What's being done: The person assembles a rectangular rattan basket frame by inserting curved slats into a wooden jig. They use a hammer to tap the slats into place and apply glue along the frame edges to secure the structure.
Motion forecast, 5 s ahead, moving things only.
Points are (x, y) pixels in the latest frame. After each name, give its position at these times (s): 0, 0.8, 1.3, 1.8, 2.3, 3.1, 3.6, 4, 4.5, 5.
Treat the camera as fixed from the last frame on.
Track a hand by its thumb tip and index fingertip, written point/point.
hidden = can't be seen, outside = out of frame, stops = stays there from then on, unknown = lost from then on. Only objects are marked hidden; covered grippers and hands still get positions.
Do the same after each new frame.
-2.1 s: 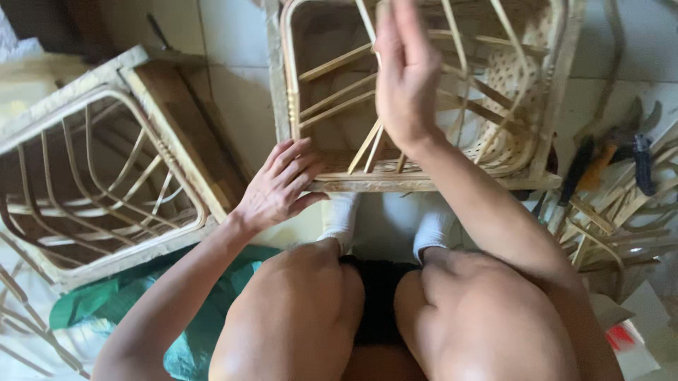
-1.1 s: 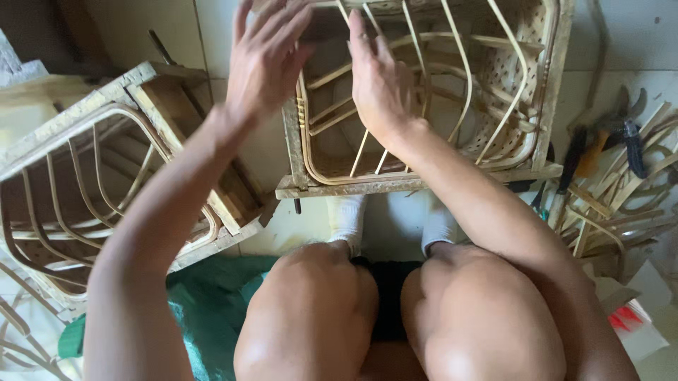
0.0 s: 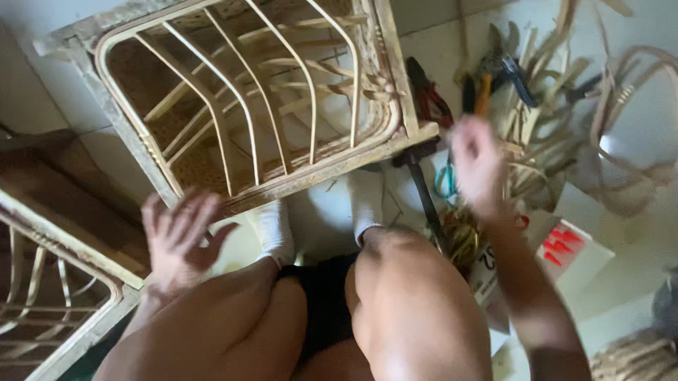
wooden jig with rattan basket frame: (252, 93) (252, 93) (252, 93) (252, 93) (243, 92) (245, 102) (237, 98) (216, 16) (219, 43) (234, 78)
dark metal hammer: (422, 188) (456, 211) (355, 229) (105, 310) (79, 240) (72, 39) outside outside (418, 78) (397, 187)
left hand: (232, 221)/(216, 194) (238, 224)/(263, 194) (252, 222)/(262, 197) (187, 217)/(180, 196) (178, 214)/(172, 190) (205, 176)/(134, 152) (181, 158)/(131, 133) (87, 29)/outside (179, 105)/(153, 77) (215, 174)/(199, 144)
right hand: (457, 124)/(458, 114) (473, 193)/(464, 194) (425, 188)/(420, 181) (286, 219)/(257, 199) (184, 196)/(171, 176) (132, 33)/(147, 32) outside outside (412, 22)/(413, 36) (417, 128)/(415, 123)

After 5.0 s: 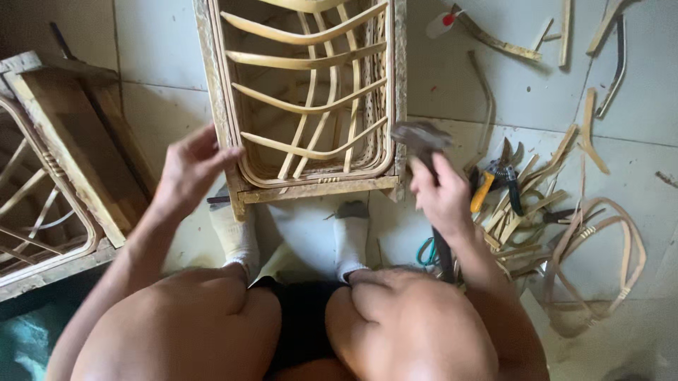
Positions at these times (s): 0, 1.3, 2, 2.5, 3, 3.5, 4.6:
wooden jig with rattan basket frame: (305, 74) (301, 102) (301, 102) (314, 99) (317, 93) (313, 73) (305, 73)
dark metal hammer: (432, 175) (441, 207) (424, 216) (439, 188) (315, 219) (275, 212) outside
left hand: (236, 152)/(228, 124) (266, 217)/(264, 191) (257, 202)/(226, 165) (253, 190)/(234, 150) (240, 182)/(233, 149) (213, 166)/(233, 146) (252, 199)/(230, 151)
right hand: (421, 168)/(419, 165) (428, 210)/(424, 216) (406, 210)/(406, 206) (424, 182)/(421, 185) (310, 227)/(297, 198) (277, 222)/(262, 189) outside

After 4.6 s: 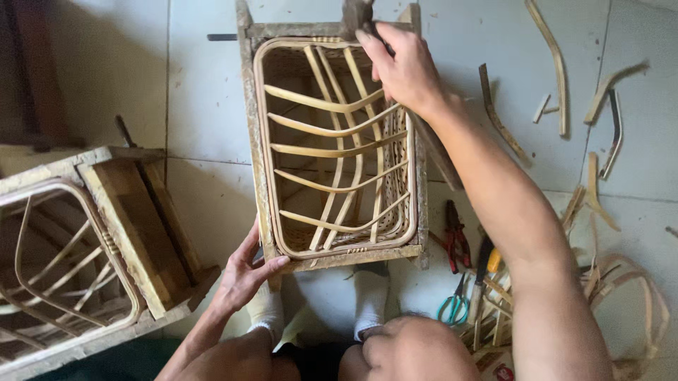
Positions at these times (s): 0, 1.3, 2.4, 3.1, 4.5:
wooden jig with rattan basket frame: (335, 146) (324, 135) (323, 138) (321, 134) (347, 140)
dark metal hammer: (392, 64) (482, 126) (480, 279) (424, 274) (418, 278)
glue bottle with red nozzle: (453, 102) (453, 102) (453, 102) (453, 102) (338, 35)
left hand: (286, 261)/(265, 213) (278, 256)/(258, 212) (276, 250)/(261, 207) (241, 83)/(209, 61) (274, 66)/(240, 43)
right hand: (364, 37)/(359, 41) (428, 30)/(418, 54) (438, 255)/(437, 252) (428, 257)/(430, 250) (344, 54)/(345, 27)

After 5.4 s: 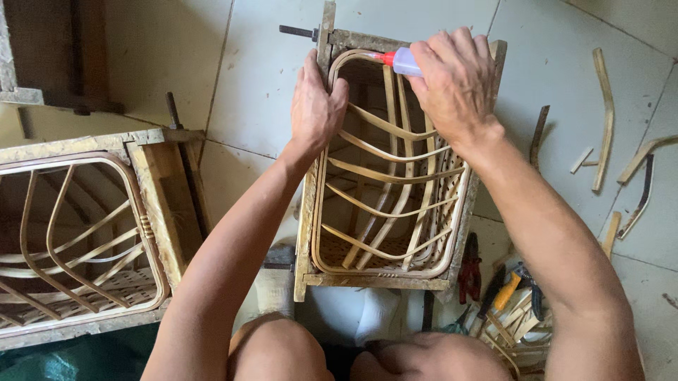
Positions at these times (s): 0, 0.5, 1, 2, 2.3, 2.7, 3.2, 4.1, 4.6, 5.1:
wooden jig with rattan basket frame: (392, 164) (394, 167) (393, 167) (381, 168) (379, 168) (377, 168) (372, 165) stops
glue bottle with red nozzle: (403, 61) (443, 75) (450, 75) (478, 81) (486, 80) (502, 86) (496, 135) (469, 193) (464, 202) (455, 234)
left hand: (340, 81)/(310, 49) (339, 81)/(312, 49) (339, 80)/(312, 47) (333, 82)/(315, 51) (331, 82)/(315, 50) (331, 80)/(315, 54) (326, 81)/(308, 52) (322, 76)/(307, 44) (321, 78)/(304, 48) (318, 79)/(296, 52)
right hand: (413, 73)/(420, 56) (450, 90)/(458, 69) (457, 87)/(466, 73) (487, 92)/(496, 81) (498, 92)/(505, 81) (514, 100)/(521, 85) (486, 148)/(493, 144) (479, 193)/(466, 191) (472, 205)/(461, 207) (463, 236)/(455, 240)

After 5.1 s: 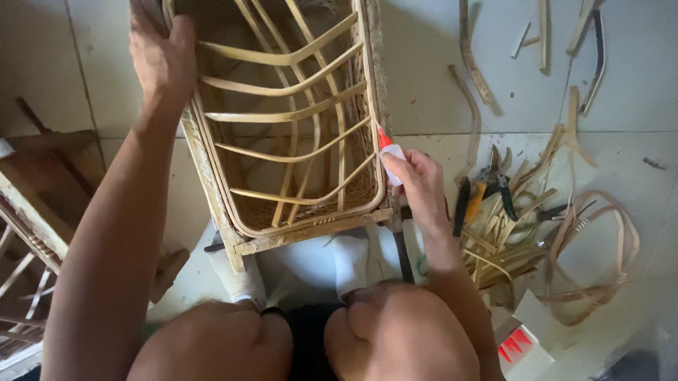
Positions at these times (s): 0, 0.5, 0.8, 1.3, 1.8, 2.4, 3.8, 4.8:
wooden jig with rattan basket frame: (284, 108) (280, 104) (281, 106) (287, 115) (289, 126) (291, 129) (298, 119) (298, 115)
glue bottle with red nozzle: (391, 159) (394, 198) (393, 197) (397, 226) (406, 219) (402, 213) (342, 232) (298, 248)
left hand: (179, 24)/outside (153, 25)/(168, 34) (201, 191)/(193, 166) (249, 259)/(220, 207) (247, 257)/(223, 210) (248, 256)/(225, 209) (251, 259)/(223, 211) (253, 261)/(224, 213)
right hand: (391, 157)/(390, 165) (393, 197)/(392, 203) (393, 195)/(394, 203) (395, 226)/(394, 232) (408, 229)/(412, 204) (414, 219)/(408, 202) (354, 241)/(342, 223) (311, 252)/(295, 236)

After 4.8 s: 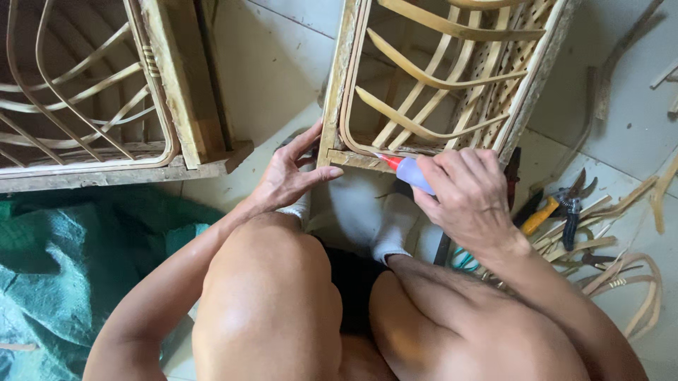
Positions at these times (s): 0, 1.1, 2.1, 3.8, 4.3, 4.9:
wooden jig with rattan basket frame: (445, 53) (448, 49) (452, 39) (456, 43) (457, 47) (449, 47)
glue bottle with red nozzle: (412, 173) (371, 74) (376, 6) hidden hidden outside
left hand: (337, 174)/(324, 116) (333, 151)/(325, 111) (334, 153)/(326, 114) (337, 160)/(330, 119) stops
right hand: (419, 183)/(422, 158) (386, 69)/(370, 54) outside unknown

